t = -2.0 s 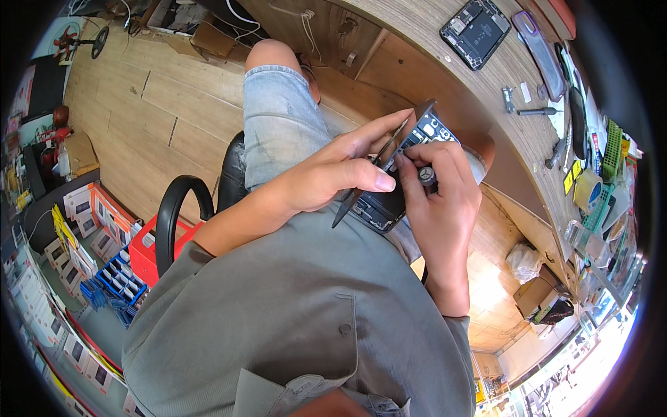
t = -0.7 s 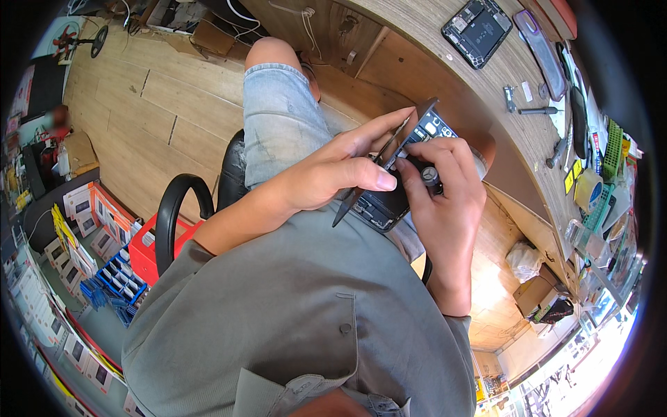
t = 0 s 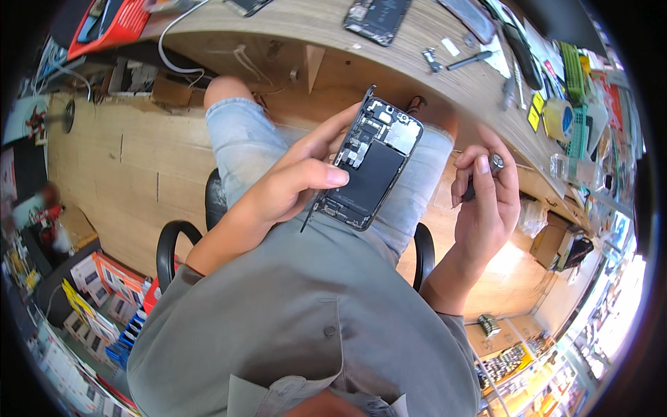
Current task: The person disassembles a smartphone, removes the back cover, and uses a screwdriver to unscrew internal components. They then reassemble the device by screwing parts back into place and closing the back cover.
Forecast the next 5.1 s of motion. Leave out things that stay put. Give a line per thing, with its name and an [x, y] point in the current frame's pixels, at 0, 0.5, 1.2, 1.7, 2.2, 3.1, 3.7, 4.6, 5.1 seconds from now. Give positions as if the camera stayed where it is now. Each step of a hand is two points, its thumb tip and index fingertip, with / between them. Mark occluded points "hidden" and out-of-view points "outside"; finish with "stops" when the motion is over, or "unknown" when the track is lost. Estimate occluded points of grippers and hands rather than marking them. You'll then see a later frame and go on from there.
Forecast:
opened smartphone with attached screen: [369, 167] [451, 137] [519, 163] [535, 134] stops
gray metal precision screwdriver: [483, 176] [520, 153] [555, 175] [558, 180] [550, 180] [547, 177] [547, 177] [551, 177] [556, 176]
left hand: [340, 178]/[373, 114] [444, 149]/[441, 101] [528, 162]/[511, 127] [548, 123]/[536, 105] [551, 119]/[545, 116] [543, 113]/[543, 115] [548, 119]/[546, 119] [549, 121]/[546, 120] [551, 124]/[543, 117]
right hand: [481, 158]/[480, 126] [548, 148]/[539, 123] [575, 182]/[572, 158] [572, 184]/[577, 168] [544, 180]/[568, 166] [539, 175]/[565, 161] [542, 174]/[564, 160] [545, 174]/[567, 163] [552, 173]/[575, 166]

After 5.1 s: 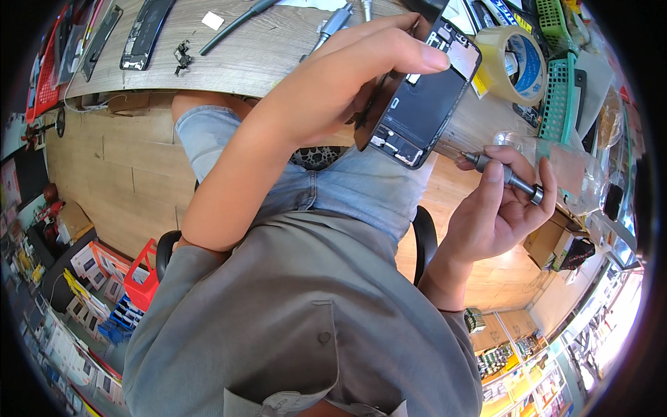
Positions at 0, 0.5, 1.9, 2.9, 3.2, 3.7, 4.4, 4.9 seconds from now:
opened smartphone with attached screen: [423, 94] [407, 75] [399, 77] stops
gray metal precision screwdriver: [499, 171] [508, 163] [495, 135] [462, 103] stops
left hand: [436, 59]/[449, 57] [432, 96]/[406, 35] [363, 56]/outside [382, 103]/[387, 72] stops
right hand: [490, 165]/[545, 154] [501, 154]/[552, 157] [482, 124]/[541, 125] [456, 97]/[515, 73] [454, 100]/[512, 71] unknown

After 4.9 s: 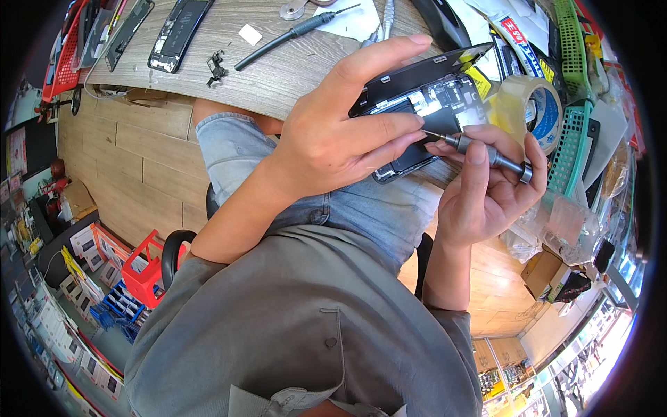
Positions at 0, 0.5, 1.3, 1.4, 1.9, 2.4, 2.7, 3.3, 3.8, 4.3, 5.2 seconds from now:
gray metal precision screwdriver: [482, 152] [487, 153] [495, 155] [503, 150] [494, 125] [494, 123] [492, 122] [490, 97] stops

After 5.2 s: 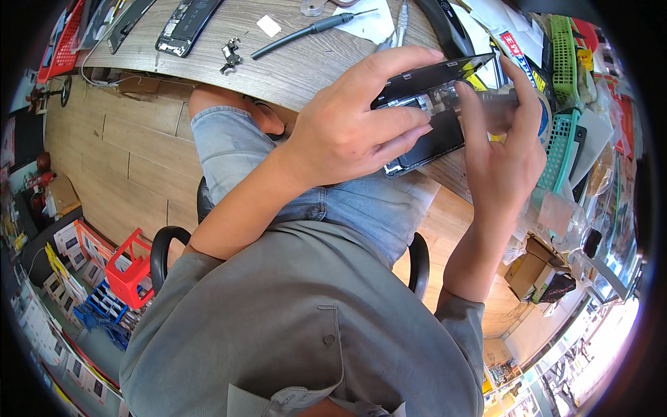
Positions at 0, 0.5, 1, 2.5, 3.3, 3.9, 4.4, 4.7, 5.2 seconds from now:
gray metal precision screwdriver: [493, 102] [494, 103] [492, 102] [450, 125] [447, 123] [504, 165] [482, 155] [479, 151] [478, 151]
right hand: [464, 92]/[501, 60] [460, 92]/[501, 59] [458, 94]/[498, 57] [439, 126]/[435, 110] [435, 119]/[435, 110] [549, 176]/[542, 139] [493, 156]/[528, 140] [486, 153]/[524, 135] [481, 150]/[522, 132]

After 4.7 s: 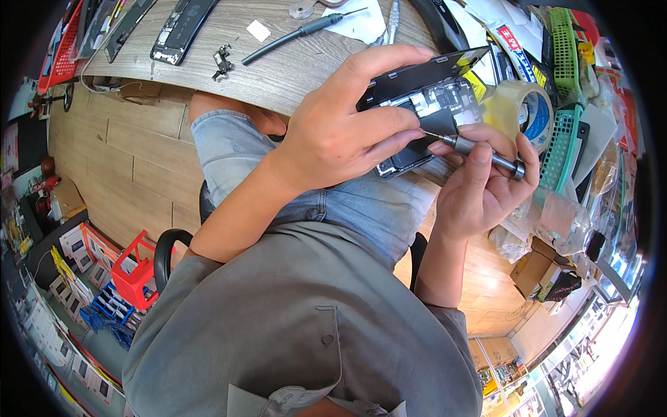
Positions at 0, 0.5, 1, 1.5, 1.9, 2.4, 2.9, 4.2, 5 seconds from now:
gray metal precision screwdriver: [476, 150] [475, 150] [475, 149] [475, 149] [476, 149] [480, 143] [477, 137] [468, 112] [472, 116]
left hand: [405, 138]/[412, 122] [406, 138]/[414, 123] [407, 138]/[413, 122] [406, 138]/[412, 121] [409, 141]/[415, 120] [390, 122]/[424, 108] [373, 100]/[426, 78] [386, 104]/[433, 74] [384, 101]/[421, 56]
right hand: [483, 152]/[524, 132] [479, 149]/[521, 129] [478, 147]/[519, 129] [477, 147]/[519, 127] [480, 146]/[519, 127] [473, 130]/[517, 119] [462, 124]/[507, 109] [442, 109]/[469, 59] [441, 121]/[462, 79]

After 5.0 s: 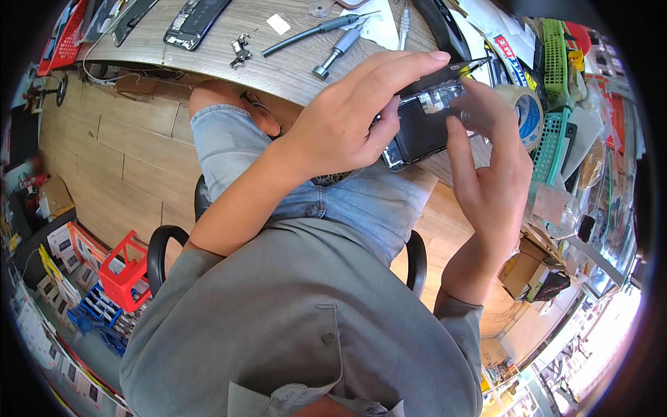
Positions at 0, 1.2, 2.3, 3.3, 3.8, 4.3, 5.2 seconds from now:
gray metal precision screwdriver: [473, 113] [474, 111] [464, 111] [473, 116] [452, 166] [447, 167] [446, 173]
left hand: [393, 97]/[434, 58] [389, 112]/[434, 96] [386, 118]/[432, 108] [391, 113]/[428, 102] [393, 113]/[429, 106] [391, 110]/[427, 104] [385, 112]/[425, 104]
right hand: [445, 117]/[465, 80] [446, 117]/[464, 85] [441, 112]/[462, 82] [445, 112]/[471, 85] [430, 165]/[466, 138] [425, 165]/[463, 142] [419, 170]/[465, 152]

